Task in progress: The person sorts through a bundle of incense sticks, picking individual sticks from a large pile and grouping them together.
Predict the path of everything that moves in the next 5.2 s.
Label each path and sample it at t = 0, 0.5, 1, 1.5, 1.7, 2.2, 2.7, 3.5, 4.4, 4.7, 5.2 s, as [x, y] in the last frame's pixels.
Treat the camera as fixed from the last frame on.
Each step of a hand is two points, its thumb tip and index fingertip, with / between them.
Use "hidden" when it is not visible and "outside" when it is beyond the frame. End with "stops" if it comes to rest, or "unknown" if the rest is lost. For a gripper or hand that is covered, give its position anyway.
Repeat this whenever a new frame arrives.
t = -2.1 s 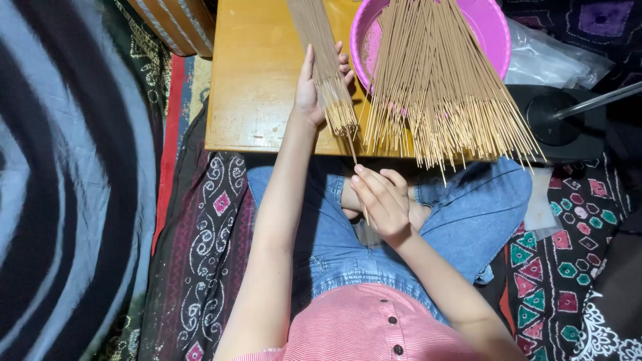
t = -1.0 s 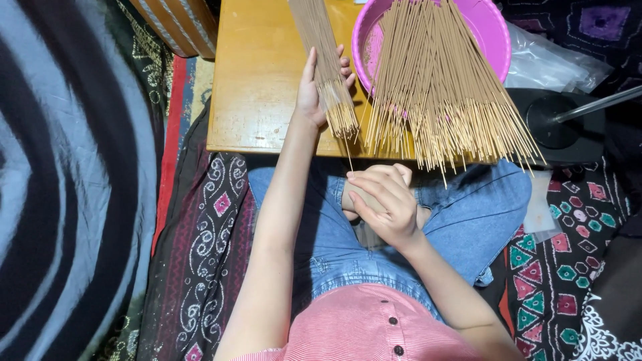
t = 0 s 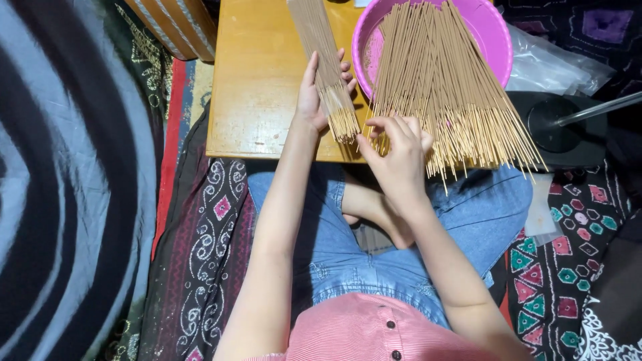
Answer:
single incense stick: hidden hidden [471, 98] [516, 184] [458, 211] [422, 201] [360, 163] [335, 87] hidden hidden hidden
right hand: [359, 138]/[367, 125] [461, 148]/[478, 145] [483, 143]/[485, 144] [561, 226]/[573, 234] [527, 268]/[543, 273] [472, 256]/[490, 270] [377, 216]/[375, 223] [359, 156]/[357, 154] [361, 151]/[361, 140] [359, 151]/[361, 141] [359, 136]/[372, 133]

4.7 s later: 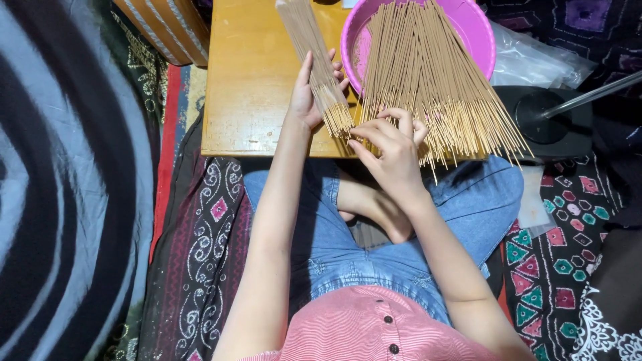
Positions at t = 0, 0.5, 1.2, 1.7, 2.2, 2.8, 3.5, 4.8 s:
single incense stick: hidden hidden hidden [459, 90] [519, 167] [423, 195] [348, 177] [334, 110]
right hand: [350, 143]/[351, 134] [350, 129]/[362, 126] [456, 139]/[471, 137] [469, 145]/[475, 147] [566, 214]/[588, 221] [490, 267]/[513, 270] [358, 229]/[355, 236] [353, 173]/[355, 154]

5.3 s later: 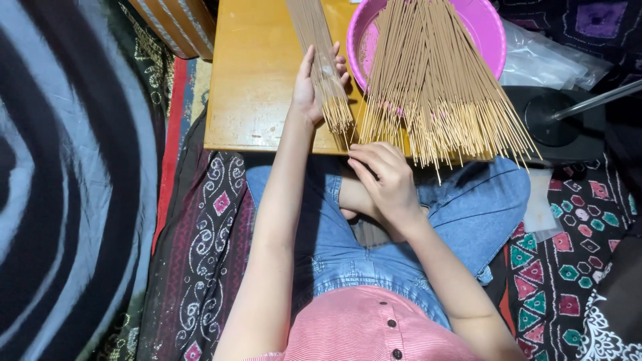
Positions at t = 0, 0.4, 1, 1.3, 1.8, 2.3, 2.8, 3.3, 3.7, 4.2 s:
single incense stick: hidden hidden hidden hidden [456, 84] [485, 89] [533, 133] [452, 171] [405, 173] [364, 168]
left hand: [311, 47]/[337, 42] [318, 49]/[339, 43] [322, 49]/[336, 41] [313, 45]/[339, 42] [319, 53]/[339, 48] [325, 55]/[342, 49] [316, 52]/[338, 46] [304, 49]/[335, 38] [308, 45]/[335, 36] [309, 45]/[336, 37]
right hand: [351, 165]/[352, 155] [354, 114]/[363, 110] [452, 136]/[470, 136] [455, 136]/[463, 140] [460, 142]/[469, 140] [509, 138]/[515, 133] [606, 174]/[596, 176] [569, 254]/[587, 246] [481, 248]/[504, 252] [394, 241]/[399, 251]

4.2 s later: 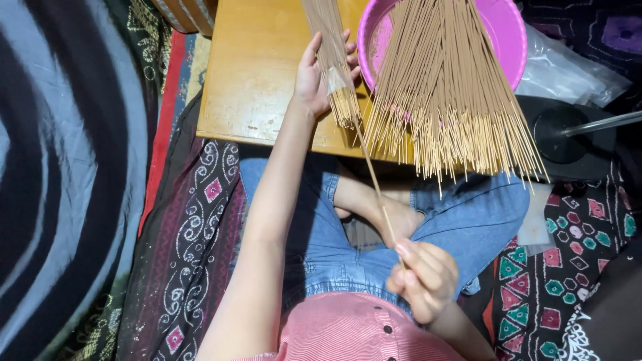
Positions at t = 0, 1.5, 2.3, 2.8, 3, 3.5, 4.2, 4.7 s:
single incense stick: [374, 180] [363, 158] [359, 151] [349, 125] [350, 123] [336, 71] hidden hidden
right hand: [401, 261]/[408, 276] [380, 223]/[378, 219] [379, 210]/[378, 220] [371, 187]/[371, 184] [371, 187]/[370, 184] [362, 147]/[365, 139] [428, 124]/[435, 111] [480, 140]/[485, 143]

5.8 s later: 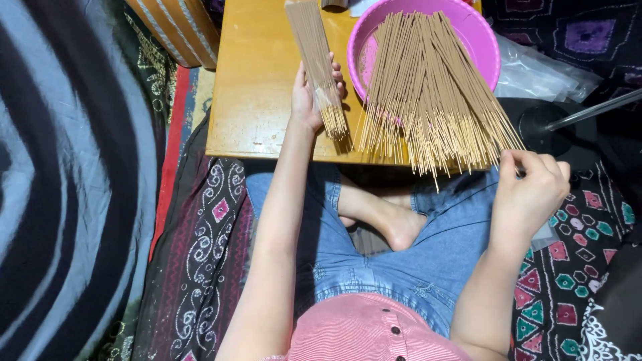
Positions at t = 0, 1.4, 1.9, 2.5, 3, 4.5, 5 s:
single incense stick: [473, 102] [423, 184] [377, 170] [398, 194] [352, 146] hidden hidden
right hand: [510, 155]/[513, 151] [493, 240]/[513, 245] [398, 219]/[406, 226] [444, 262]/[462, 279] [372, 200]/[371, 209] [396, 143]/[404, 125] [458, 143]/[464, 142]

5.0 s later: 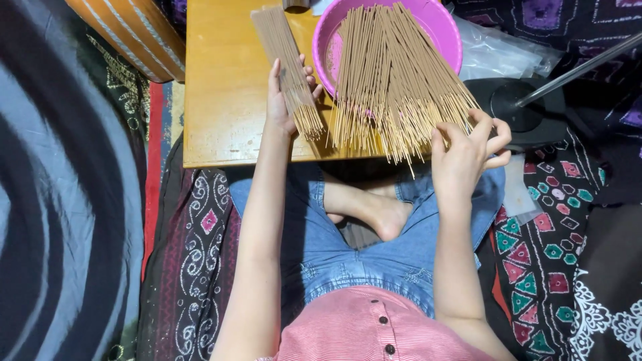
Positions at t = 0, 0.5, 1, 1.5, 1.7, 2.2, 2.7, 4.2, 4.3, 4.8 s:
single incense stick: hidden [437, 85] [443, 89] [443, 196] [378, 194] [342, 184] [343, 191] [315, 119] [307, 95] hidden
left hand: [276, 62]/[302, 54] [278, 62]/[303, 55] [276, 61]/[302, 53] [264, 64]/[303, 54] [271, 67]/[302, 53] [276, 69]/[306, 56] [274, 70]/[305, 57] [277, 72]/[310, 65] [278, 71]/[310, 65] [300, 72]/[312, 64]
right hand: [431, 133]/[437, 131] [458, 135]/[462, 137] [475, 133]/[477, 133] [532, 265]/[544, 254] [457, 277]/[472, 268] [375, 254]/[364, 234] [393, 282]/[399, 297] [341, 160]/[338, 153] [339, 142]/[336, 136] [333, 132]/[329, 110]

